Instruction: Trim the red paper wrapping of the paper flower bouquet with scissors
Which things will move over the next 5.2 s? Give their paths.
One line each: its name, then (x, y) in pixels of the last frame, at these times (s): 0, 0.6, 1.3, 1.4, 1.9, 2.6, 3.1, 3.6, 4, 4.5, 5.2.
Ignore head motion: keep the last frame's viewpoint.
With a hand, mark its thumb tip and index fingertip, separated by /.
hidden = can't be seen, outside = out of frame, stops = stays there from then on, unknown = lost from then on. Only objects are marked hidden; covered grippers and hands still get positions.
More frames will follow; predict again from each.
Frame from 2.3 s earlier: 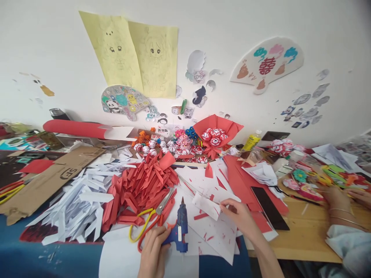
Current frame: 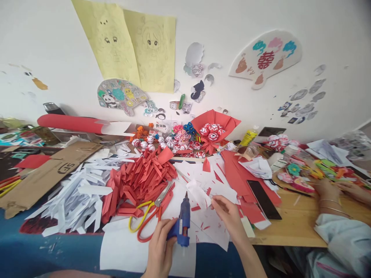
blue hot glue gun: (184, 220) (189, 229) (186, 220) (186, 220) (187, 216) (187, 214) (188, 214) (190, 216) (189, 214) (189, 216) (187, 217)
left hand: (172, 233)/(176, 220) (176, 244)/(182, 227) (181, 229)/(181, 225) (181, 227)/(182, 226) (182, 223)/(181, 226) (182, 221)/(180, 225) (184, 221)/(180, 226) (185, 221)/(180, 227) (184, 221)/(180, 226) (183, 223)/(179, 228) (181, 223)/(178, 230)
right hand: (212, 200)/(211, 201) (207, 201)/(206, 203) (206, 203)/(205, 206) (206, 203)/(204, 206) (207, 202)/(204, 206) (207, 203)/(203, 207) (206, 202)/(204, 207) (207, 202)/(203, 207) (208, 203)/(205, 208) stops

